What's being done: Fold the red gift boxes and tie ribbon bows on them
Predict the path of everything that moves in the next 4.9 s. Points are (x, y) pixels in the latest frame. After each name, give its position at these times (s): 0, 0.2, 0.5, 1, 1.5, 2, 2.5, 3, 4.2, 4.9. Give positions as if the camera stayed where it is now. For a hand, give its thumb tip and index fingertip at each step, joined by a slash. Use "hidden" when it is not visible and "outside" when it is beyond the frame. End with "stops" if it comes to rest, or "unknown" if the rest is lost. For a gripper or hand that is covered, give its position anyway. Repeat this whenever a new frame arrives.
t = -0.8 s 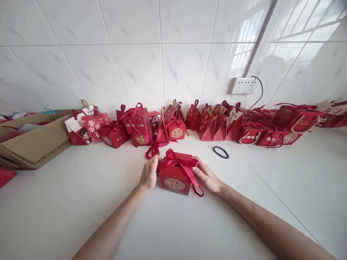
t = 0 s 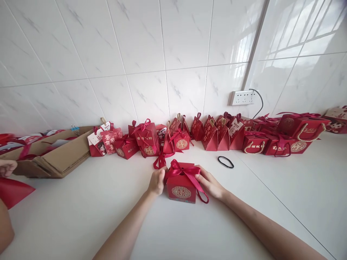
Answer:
red gift box with ribbon bow: (182, 183) (181, 181) (181, 179) (180, 181) (186, 182) (186, 182) (185, 182) (186, 181) (190, 168) (191, 166)
left hand: (164, 168)/(167, 179) (157, 162)/(163, 173) (150, 161)/(158, 167) (167, 163)/(163, 172) (172, 165)/(167, 174) (171, 165)/(168, 174) (172, 165)/(167, 175) (174, 165)/(176, 167) (188, 170)/(178, 153) (187, 171)/(180, 153)
right hand: (194, 172)/(189, 172) (193, 170)/(190, 171) (192, 169)/(188, 169) (192, 170)/(189, 173) (197, 170)/(196, 176) (198, 169)/(197, 176) (197, 170)/(196, 176) (200, 192)/(196, 158) (201, 188)/(203, 152) (204, 167)/(204, 164)

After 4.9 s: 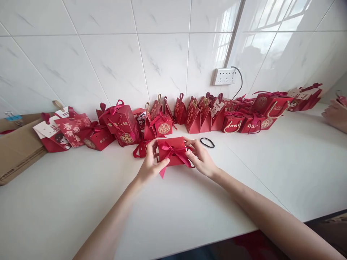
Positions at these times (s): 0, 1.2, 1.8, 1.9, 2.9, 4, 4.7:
red gift box with ribbon bow: (172, 152) (176, 152) (177, 150) (179, 149) (181, 153) (176, 151) (175, 152)
left hand: (169, 157)/(161, 139) (169, 157)/(163, 161) (164, 151)/(160, 164) (167, 153)/(163, 164) (179, 179)/(179, 184) (165, 151)/(162, 159) (167, 155)/(162, 163)
right hand: (186, 151)/(186, 148) (180, 168)/(183, 143) (181, 163)/(184, 135) (182, 161)/(185, 135) (183, 160)/(185, 137) (186, 157)/(185, 144) (193, 141)/(181, 141)

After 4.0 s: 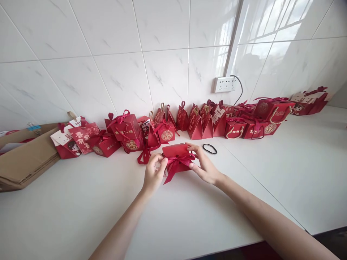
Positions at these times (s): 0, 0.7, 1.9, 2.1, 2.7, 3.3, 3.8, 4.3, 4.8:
left hand: (167, 159)/(165, 166) (169, 162)/(165, 170) (162, 158)/(159, 166) (161, 158)/(159, 166) (161, 157)/(160, 165) (164, 160)/(161, 165) (162, 157)/(160, 165) (164, 160)/(160, 171) (167, 162)/(163, 171)
right hand: (188, 164)/(187, 152) (194, 149)/(183, 148) (188, 152)/(190, 159) (188, 153)/(189, 159) (188, 154)/(191, 160) (189, 154)/(192, 159) (188, 155)/(191, 161) (192, 151)/(191, 162) (193, 151)/(189, 159)

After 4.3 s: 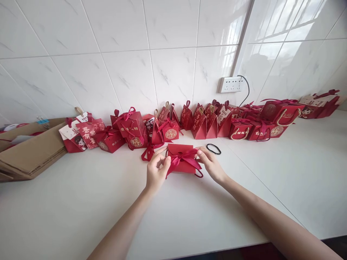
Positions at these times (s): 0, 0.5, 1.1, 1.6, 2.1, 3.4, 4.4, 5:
left hand: (168, 157)/(164, 167) (172, 159)/(167, 168) (166, 157)/(164, 166) (171, 157)/(164, 148) (169, 160)/(167, 148) (180, 161)/(166, 151) (173, 158)/(167, 152) (178, 162)/(170, 152)
right hand: (197, 149)/(196, 160) (198, 149)/(193, 157) (193, 152)/(195, 160) (193, 154)/(193, 160) (190, 161)/(192, 160) (165, 189)/(164, 196) (173, 178)/(173, 191) (176, 169)/(182, 187)

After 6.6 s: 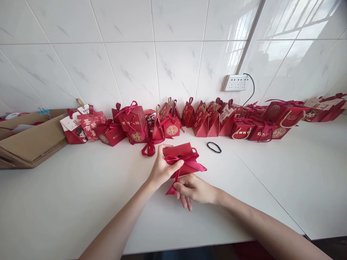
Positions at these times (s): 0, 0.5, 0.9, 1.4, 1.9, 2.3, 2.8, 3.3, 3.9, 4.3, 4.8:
left hand: (183, 160)/(172, 148) (185, 159)/(174, 147) (185, 160)/(174, 147) (178, 156)/(174, 160) (171, 152)/(170, 158) (170, 151)/(168, 158) (168, 150)/(166, 156) (174, 153)/(163, 142) (175, 154)/(164, 143) (178, 159)/(171, 145) (179, 159)/(173, 145)
right hand: (170, 186)/(179, 200) (204, 151)/(205, 182) (193, 152)/(200, 170) (192, 153)/(197, 160) (193, 149)/(195, 154) (196, 146)/(197, 154) (196, 146)/(198, 154) (186, 159)/(195, 163) (189, 168)/(198, 170) (193, 151)/(196, 157) (197, 157)/(197, 140)

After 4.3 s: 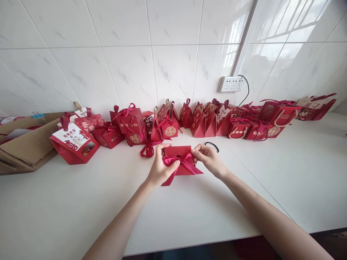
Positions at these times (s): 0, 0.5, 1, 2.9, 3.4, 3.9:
left hand: (176, 160)/(169, 146) (178, 160)/(171, 146) (165, 149)/(163, 148) (181, 167)/(173, 170) stops
right hand: (191, 151)/(194, 157) (195, 157)/(195, 140) (185, 172)/(189, 139) unknown

